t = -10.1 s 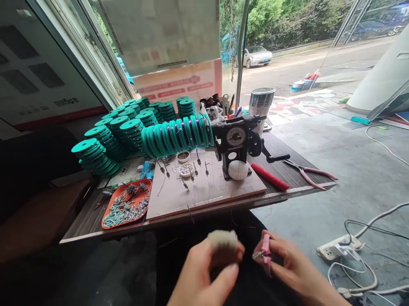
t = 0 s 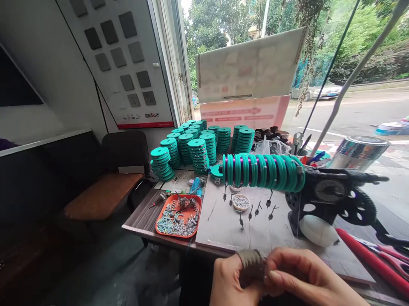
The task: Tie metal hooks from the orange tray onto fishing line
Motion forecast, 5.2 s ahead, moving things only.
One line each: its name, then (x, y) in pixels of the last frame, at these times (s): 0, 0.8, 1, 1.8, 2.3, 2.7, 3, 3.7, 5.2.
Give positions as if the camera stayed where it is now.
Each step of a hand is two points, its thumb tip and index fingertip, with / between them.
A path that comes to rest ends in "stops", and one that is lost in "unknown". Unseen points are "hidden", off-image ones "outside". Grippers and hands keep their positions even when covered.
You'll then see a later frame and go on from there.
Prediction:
thin fishing line with small teal fitting: hidden (258, 270) (259, 270) (256, 270) (252, 269) (249, 268) (258, 275) (260, 276) (262, 271)
left hand: (283, 285)/(277, 274) (264, 273)/(259, 275) (265, 273)/(259, 275) (257, 271)/(258, 270) unknown
right hand: (269, 272)/(267, 277) (262, 267)/(269, 283) (261, 268)/(267, 283) (261, 271)/(264, 284) unknown

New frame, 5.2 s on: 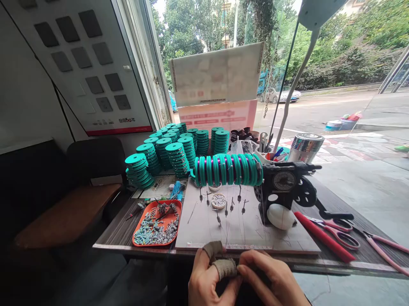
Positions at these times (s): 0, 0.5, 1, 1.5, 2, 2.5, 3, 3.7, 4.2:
thin fishing line with small teal fitting: (236, 268) (235, 269) (235, 269) (236, 269) (235, 268) (224, 263) hidden hidden hidden
left hand: (242, 273)/(240, 272) (235, 270)/(235, 275) (240, 275)/(236, 272) (240, 273)/(237, 275) (239, 272)/(236, 272) (234, 269)/(228, 276) (237, 282)/(234, 263) outside/(260, 268) outside/(226, 230)
right hand: (239, 266)/(241, 275) (238, 269)/(241, 280) (240, 268)/(242, 279) (240, 269)/(242, 278) (239, 268)/(240, 277) (253, 223)/(252, 229) (240, 263)/(231, 255) (240, 265)/(243, 284) (246, 268)/(234, 273)

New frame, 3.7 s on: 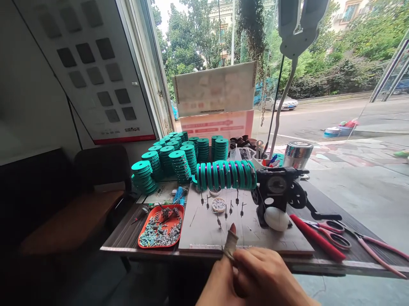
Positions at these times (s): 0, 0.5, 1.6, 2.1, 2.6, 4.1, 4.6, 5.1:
left hand: (264, 300)/(258, 265) (242, 301)/(225, 228) unknown
right hand: (238, 258)/(241, 277) (243, 260)/(233, 265) (251, 263)/(251, 278) (239, 277)/(240, 289) (241, 273)/(248, 291) outside outside (244, 294)/outside

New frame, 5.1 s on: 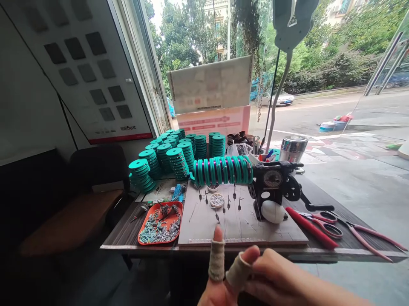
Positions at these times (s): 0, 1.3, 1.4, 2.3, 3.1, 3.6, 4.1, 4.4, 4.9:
thin fishing line with small teal fitting: hidden (226, 281) (227, 282) (224, 288) outside (234, 295) (232, 292) (233, 294) (234, 296)
right hand: (241, 283)/(243, 300) (255, 272)/(230, 234) (254, 271)/(229, 236) (238, 278)/(223, 263) (234, 288)/(240, 302) (239, 285)/(245, 305) (246, 285)/(245, 300) (246, 285)/(244, 303) (245, 285)/(242, 304)

